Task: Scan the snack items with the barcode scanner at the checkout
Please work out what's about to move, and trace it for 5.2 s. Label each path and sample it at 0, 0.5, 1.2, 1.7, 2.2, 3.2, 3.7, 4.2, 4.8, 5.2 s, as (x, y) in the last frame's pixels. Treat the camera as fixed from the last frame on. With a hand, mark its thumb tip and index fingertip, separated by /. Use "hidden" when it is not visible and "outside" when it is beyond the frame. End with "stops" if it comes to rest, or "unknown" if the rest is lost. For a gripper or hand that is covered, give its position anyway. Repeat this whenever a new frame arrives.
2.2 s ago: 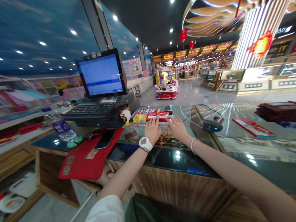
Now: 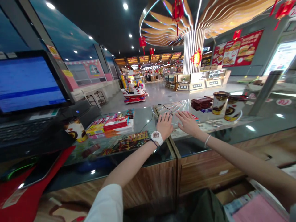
red and white snack box: (194, 117) (194, 117) (190, 116) (193, 115) (183, 106) (151, 112) (153, 111) (153, 112) (150, 111) (149, 111)
left hand: (172, 125)/(172, 115) (187, 124)/(188, 116) (190, 124)/(195, 122) (190, 124)/(196, 121) (177, 119)/(184, 112) (144, 119)/(148, 113) (146, 119)/(148, 114) (145, 120)/(145, 116) stops
right hand: (179, 123)/(175, 114) (194, 123)/(193, 115) (191, 123)/(197, 117) (194, 121)/(196, 116) (188, 115)/(187, 107) (156, 117)/(152, 112) (159, 116)/(157, 110) (160, 117)/(157, 110) (160, 115)/(157, 105) (173, 118)/(164, 115)

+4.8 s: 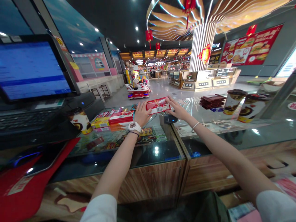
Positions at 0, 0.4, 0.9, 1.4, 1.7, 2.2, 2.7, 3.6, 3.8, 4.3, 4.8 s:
red and white snack box: (158, 105) (156, 106) (155, 106) (152, 103) (150, 102) (148, 102) (147, 102) (148, 103) (148, 102) (150, 105) (144, 111)
black handheld barcode scanner: (170, 118) (170, 118) (171, 118) (170, 109) (169, 105) (164, 109) (163, 110) (168, 111) (171, 113) (171, 118) (165, 119)
left hand: (152, 114)/(151, 113) (150, 114)/(151, 112) (150, 115)/(150, 112) (147, 113)/(146, 109) (146, 112)/(144, 109) (144, 112)/(143, 108) (144, 112)/(143, 108) (144, 112)/(144, 109) (143, 112)/(143, 109) (146, 114)/(145, 112) (138, 120)/(137, 120)
right hand: (167, 111)/(165, 100) (181, 115)/(171, 111) (177, 119)/(169, 116) (173, 115)/(169, 109) (170, 112)/(169, 105) (167, 116)/(167, 110) (167, 117)/(167, 112) (172, 116)/(167, 109) (177, 116)/(170, 111) (177, 119)/(169, 117) (164, 117)/(160, 104)

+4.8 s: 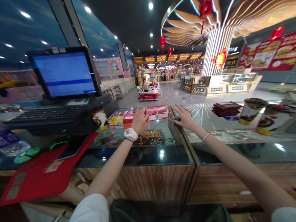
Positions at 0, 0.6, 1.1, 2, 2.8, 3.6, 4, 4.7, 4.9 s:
red and white snack box: (156, 113) (139, 121) (136, 119) (136, 119) (134, 115) stops
milk tea cup with brown lid: (273, 119) (273, 119) (273, 119) (273, 119) (273, 119) (273, 119) (273, 119) (273, 119) (271, 112)
left hand: (149, 121)/(148, 120) (129, 128)/(131, 123) (127, 123)/(129, 119) (132, 132)/(133, 124) (135, 131)/(134, 124) (165, 126)/(166, 117) (207, 128)/(209, 120) (250, 129)/(256, 117) (250, 127)/(261, 113)
right hand: (174, 120)/(171, 108) (149, 127)/(145, 116) (143, 123)/(141, 117) (143, 129)/(140, 125) (143, 129)/(140, 124) (171, 121)/(168, 111) (216, 120)/(216, 111) (257, 123)/(279, 116) (255, 123)/(275, 114)

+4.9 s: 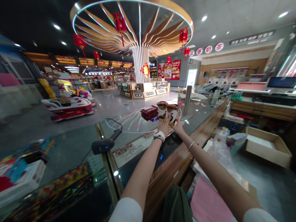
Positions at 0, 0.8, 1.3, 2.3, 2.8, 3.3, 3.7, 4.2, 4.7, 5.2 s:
milk tea cup with brown lid: (173, 115) (158, 116) (107, 124) (51, 151) (52, 150) (57, 151) (57, 151) (77, 149) (81, 154) (67, 156)
left hand: (168, 128)/(170, 116) (157, 131)/(153, 114) (113, 139)/(104, 121) (80, 161)/(48, 142) (81, 159)/(53, 143) (82, 160)/(56, 144) unknown
right hand: (169, 124)/(176, 114) (156, 122)/(162, 112) (107, 133)/(119, 114) (77, 165)/(75, 137) (82, 160)/(75, 141) (83, 162)/(79, 139) (91, 155)/(69, 148) (91, 154)/(75, 147) (88, 157)/(75, 146) (84, 154)/(75, 146)

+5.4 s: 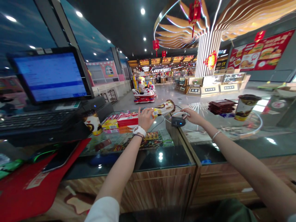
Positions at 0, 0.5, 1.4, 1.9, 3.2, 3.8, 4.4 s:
black handheld barcode scanner: (178, 121) (178, 121) (171, 117) (171, 116) (181, 122) (182, 126) (182, 126)
left hand: (155, 116)/(155, 111) (153, 117)/(153, 112) (153, 116)/(151, 112) (152, 116)/(151, 111) (153, 116)/(153, 111) (156, 114)/(153, 109) (162, 120)/(157, 116)
right hand: (187, 117)/(179, 112) (184, 123)/(176, 119) (172, 124)/(172, 121) (172, 124)/(171, 121) (186, 124)/(178, 121) (181, 117)/(177, 110) (166, 118)/(169, 113)

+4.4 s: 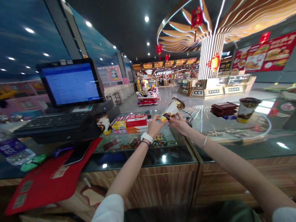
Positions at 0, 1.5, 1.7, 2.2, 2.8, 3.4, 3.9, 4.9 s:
milk tea cup with brown lid: (172, 109) (108, 135) (107, 136) (106, 135) (103, 132) stops
left hand: (167, 121)/(162, 117) (104, 147)/(103, 141) (105, 151)/(103, 146) (104, 154)/(106, 146) (107, 154)/(105, 145) (117, 147)/(117, 137) (158, 134)/(157, 124) (229, 126)/(231, 115)
right hand: (171, 119)/(173, 114) (114, 147)/(110, 143) (116, 147)/(110, 145) (117, 152)/(108, 145) (110, 153)/(108, 146) (129, 143)/(119, 138) (164, 133)/(159, 123) (244, 117)/(245, 111)

